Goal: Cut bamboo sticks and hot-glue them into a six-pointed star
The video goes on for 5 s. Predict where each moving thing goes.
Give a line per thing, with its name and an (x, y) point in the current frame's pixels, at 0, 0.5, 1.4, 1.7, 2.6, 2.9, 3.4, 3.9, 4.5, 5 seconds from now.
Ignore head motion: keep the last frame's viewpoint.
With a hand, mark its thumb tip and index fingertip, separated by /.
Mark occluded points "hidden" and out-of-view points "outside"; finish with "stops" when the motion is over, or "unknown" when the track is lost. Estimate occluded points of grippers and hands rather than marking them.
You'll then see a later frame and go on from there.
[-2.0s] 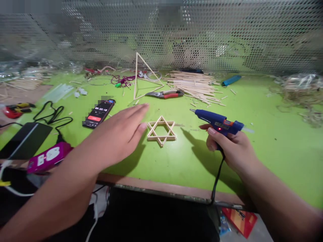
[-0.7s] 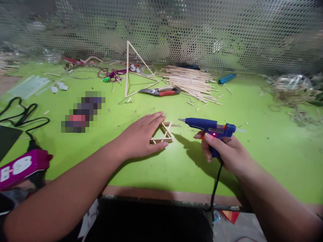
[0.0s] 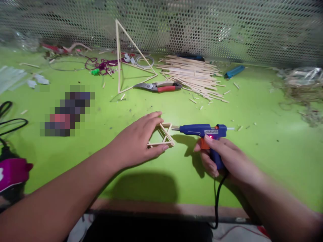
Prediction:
blue hot glue gun: (208, 132) (207, 134) (215, 130) (218, 127) (208, 127) (202, 129) (201, 128) (211, 128) stops
left hand: (167, 146)/(163, 123) (170, 150)/(165, 121) (156, 161)/(154, 111) (149, 158)/(146, 116) (140, 146)/(135, 148) (141, 145)/(139, 151) (139, 146)/(135, 148) (168, 151)/(161, 114) (167, 149)/(165, 116) (167, 148)/(165, 119)
right hand: (203, 134)/(195, 152) (200, 137)/(198, 158) (210, 133)/(200, 147) (218, 147)/(201, 137) (192, 139)/(185, 147) (188, 141)/(178, 142) (189, 141)/(178, 142) (197, 141)/(186, 139) (199, 141)/(188, 139) (200, 141)/(190, 141)

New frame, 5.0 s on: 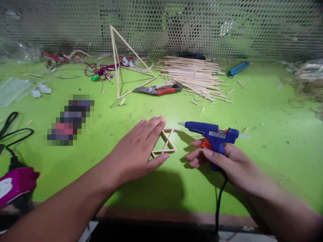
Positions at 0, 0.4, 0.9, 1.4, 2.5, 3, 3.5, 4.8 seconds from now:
blue hot glue gun: (213, 134) (213, 138) (206, 139) (207, 139) (208, 141) (208, 141) (208, 141) (216, 135)
right hand: (201, 147)/(191, 146) (202, 147)/(194, 152) (202, 144)/(199, 163) (204, 144)/(201, 164) (204, 149)/(213, 174) (205, 149)/(214, 175) (205, 148)/(215, 175) (213, 140)/(201, 151)

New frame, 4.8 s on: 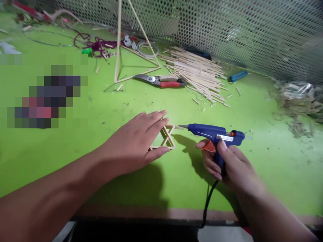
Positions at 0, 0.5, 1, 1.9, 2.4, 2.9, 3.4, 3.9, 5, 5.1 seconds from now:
blue hot glue gun: (219, 135) (223, 137) (231, 155) (192, 186) (191, 184) (190, 184) (190, 183) (189, 184) (239, 126) (233, 126)
left hand: (168, 148)/(169, 121) (161, 155)/(165, 119) (140, 151)/(145, 136) (149, 146)/(150, 146) (150, 147)/(151, 149) (150, 146)/(151, 149) (150, 148)/(152, 150) (150, 146)/(150, 150) (145, 148)/(149, 131) (142, 149)/(141, 131)
right hand: (216, 140)/(201, 150) (218, 143)/(201, 151) (213, 161)/(206, 157) (197, 179)/(193, 179) (195, 177)/(193, 178) (196, 171)/(197, 180) (198, 170)/(202, 186) (194, 176)/(194, 180) (227, 129)/(221, 143) (227, 123)/(222, 139)

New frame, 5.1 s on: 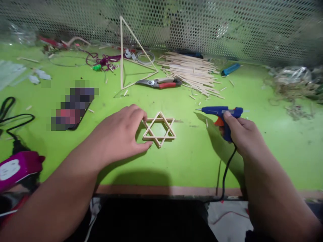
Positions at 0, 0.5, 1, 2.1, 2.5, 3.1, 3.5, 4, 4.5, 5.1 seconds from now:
blue hot glue gun: (225, 114) (218, 117) stops
left hand: (149, 139)/(147, 125) (144, 139)/(138, 138) (147, 138)/(147, 119) (149, 138)/(155, 134) (149, 136)/(155, 135) (149, 136)/(154, 137) (145, 139)/(148, 129) (142, 139)/(140, 141) (142, 138)/(139, 143) (142, 142)/(144, 118)
right hand: (219, 112)/(218, 127) (205, 130)/(208, 134) (175, 140)/(174, 131) (176, 140)/(169, 137) (176, 140)/(169, 136) (177, 141)/(169, 136) (176, 140)/(169, 136) (176, 141)/(171, 137) (176, 141)/(171, 137) (176, 143)/(180, 140)

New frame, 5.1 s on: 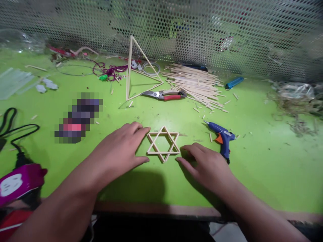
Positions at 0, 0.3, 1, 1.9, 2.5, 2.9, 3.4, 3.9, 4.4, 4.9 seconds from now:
blue hot glue gun: (223, 133) (223, 133) (223, 133) (231, 135) (264, 147) (251, 148) (238, 139) (220, 150) (214, 152) (212, 151)
six-pointed bamboo star: (164, 143) (165, 145) (169, 149) (168, 151) (171, 152) stops
left hand: (146, 155)/(149, 130) (147, 158)/(144, 148) (163, 149)/(163, 139) (170, 173)/(160, 128) (179, 174)/(181, 131) (179, 162)/(179, 130) (179, 163)/(180, 132) (177, 164)/(180, 132) (175, 160)/(181, 132) (180, 161)/(183, 133)
right hand: (180, 157)/(184, 154) (182, 146)/(187, 149) (219, 141)/(227, 150) (223, 152)/(224, 149) (254, 159)/(248, 162) (248, 159)/(238, 161) (226, 146)/(218, 144) (215, 155)/(208, 166) (208, 156)/(202, 167) (207, 155)/(206, 169)

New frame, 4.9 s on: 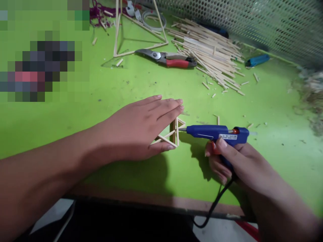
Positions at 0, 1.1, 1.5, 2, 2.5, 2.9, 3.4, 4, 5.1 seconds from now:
blue hot glue gun: (221, 134) (220, 137) (221, 137) (220, 137) (221, 136) (221, 136) (242, 128) (240, 130) (242, 127)
left hand: (175, 144)/(185, 110) (176, 145)/(188, 112) (175, 144)/(188, 112) (175, 145)/(186, 112) (174, 144)/(184, 110) (175, 146)/(185, 111) (173, 149)/(179, 109) (174, 144)/(181, 110) (175, 147)/(183, 104)
right hand: (214, 139)/(207, 158) (212, 142)/(218, 169) (212, 142)/(219, 170) (211, 142)/(220, 170) (213, 143)/(220, 170) (216, 141)/(220, 167) (228, 137)/(213, 144) (227, 139)/(215, 149) (225, 137)/(217, 144)

